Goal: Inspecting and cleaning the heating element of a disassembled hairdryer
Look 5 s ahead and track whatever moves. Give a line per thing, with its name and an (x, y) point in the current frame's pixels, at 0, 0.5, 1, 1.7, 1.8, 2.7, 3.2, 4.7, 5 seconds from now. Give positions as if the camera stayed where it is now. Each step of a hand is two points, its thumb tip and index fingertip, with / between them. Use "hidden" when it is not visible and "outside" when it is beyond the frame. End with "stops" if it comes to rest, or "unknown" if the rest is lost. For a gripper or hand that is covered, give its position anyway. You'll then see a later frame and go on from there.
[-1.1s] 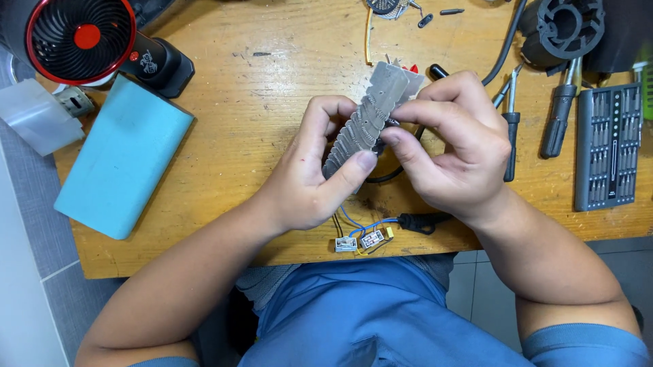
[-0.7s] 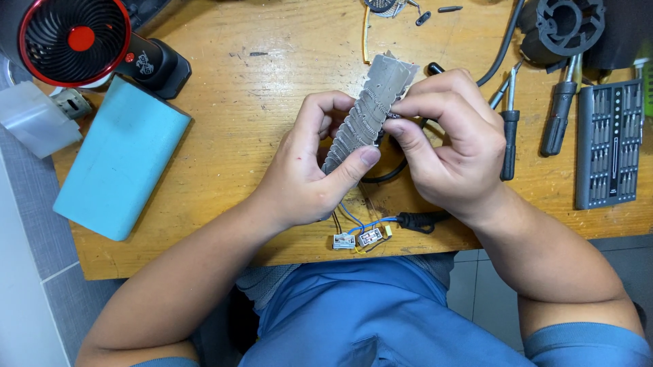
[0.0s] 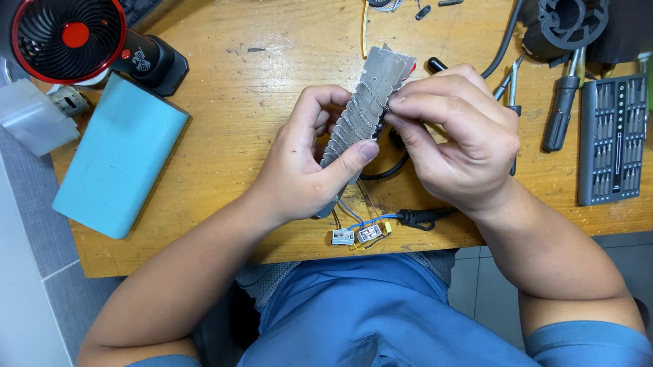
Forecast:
gray mica heating element with wire coils: (360, 119) (361, 120) (362, 122) (361, 120) (361, 120) (360, 119) (360, 118) (345, 124) (335, 127)
left hand: (370, 149)/(351, 105) (373, 151)/(352, 106) (373, 153)/(353, 107) (373, 151)/(353, 106) (373, 151)/(353, 106) (371, 147)/(352, 103) (369, 146)/(351, 101) (335, 120)/(355, 97) (332, 114)/(358, 117)
right hand: (388, 110)/(395, 107) (388, 112)/(396, 110) (389, 115)/(397, 112) (388, 112)/(395, 111) (387, 112)/(401, 109) (391, 114)/(422, 73) (397, 112)/(423, 84) (371, 131)/(372, 110) (372, 145)/(377, 118)

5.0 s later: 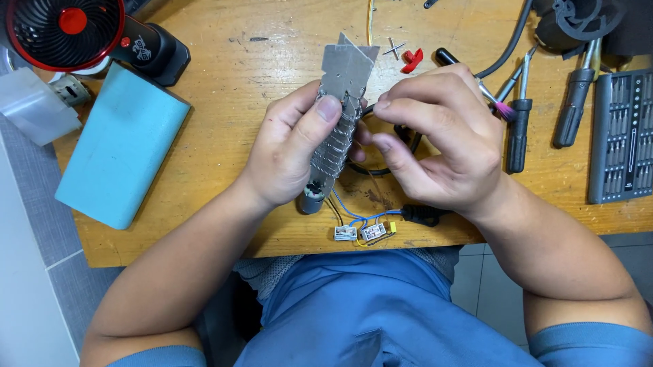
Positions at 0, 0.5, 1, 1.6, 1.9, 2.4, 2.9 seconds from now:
gray mica heating element with wire coils: (338, 118) (347, 124) (349, 128) (353, 129) (351, 129) (347, 125) (325, 114)
left hand: (335, 104)/(362, 108) (350, 114)/(362, 124) (352, 113)/(364, 126) (354, 117)/(373, 126) (353, 115)/(372, 128) (343, 120)/(364, 120) (335, 112)/(352, 104)
right hand: (376, 137)/(382, 109) (371, 134)/(374, 116) (372, 134)/(376, 118) (374, 130)/(382, 114) (379, 127)/(383, 116) (376, 119)/(383, 112) (510, 38)/(515, 26)

